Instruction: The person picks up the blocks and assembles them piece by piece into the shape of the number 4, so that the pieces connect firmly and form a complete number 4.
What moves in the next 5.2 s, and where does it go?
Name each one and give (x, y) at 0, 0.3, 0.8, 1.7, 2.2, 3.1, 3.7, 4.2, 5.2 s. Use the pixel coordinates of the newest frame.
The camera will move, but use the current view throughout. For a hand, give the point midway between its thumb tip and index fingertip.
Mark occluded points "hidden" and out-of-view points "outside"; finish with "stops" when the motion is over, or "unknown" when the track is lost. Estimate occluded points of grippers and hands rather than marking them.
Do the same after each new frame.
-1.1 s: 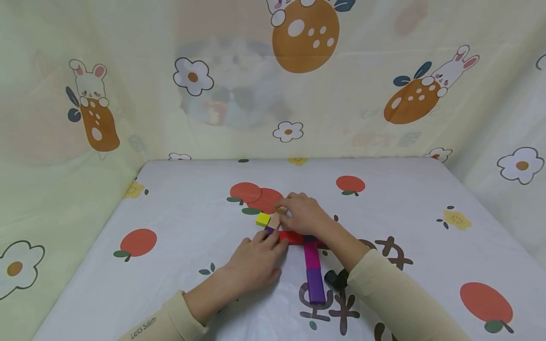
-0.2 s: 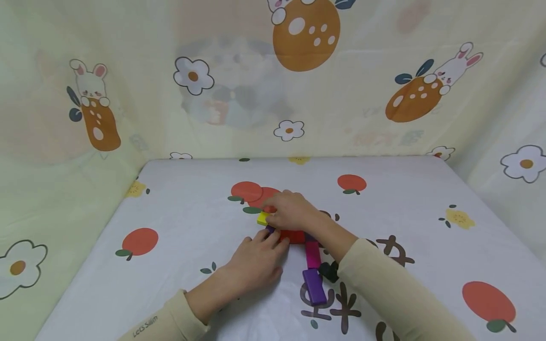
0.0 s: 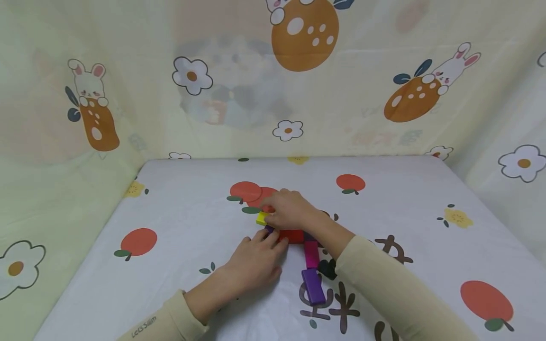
small yellow cube block: (262, 219) (263, 219) (262, 217) (264, 210) (276, 200) (285, 198) (284, 199) stops
right hand: (272, 212) (269, 216) (268, 216) (269, 210) (282, 200) (290, 198) (289, 201) (290, 201) (300, 203)

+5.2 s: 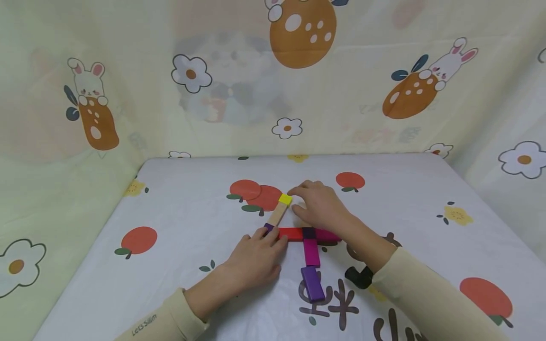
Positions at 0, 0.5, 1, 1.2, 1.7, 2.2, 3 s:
right hand: (300, 200) (306, 207) (308, 215) (309, 217) (314, 227) (311, 241) unknown

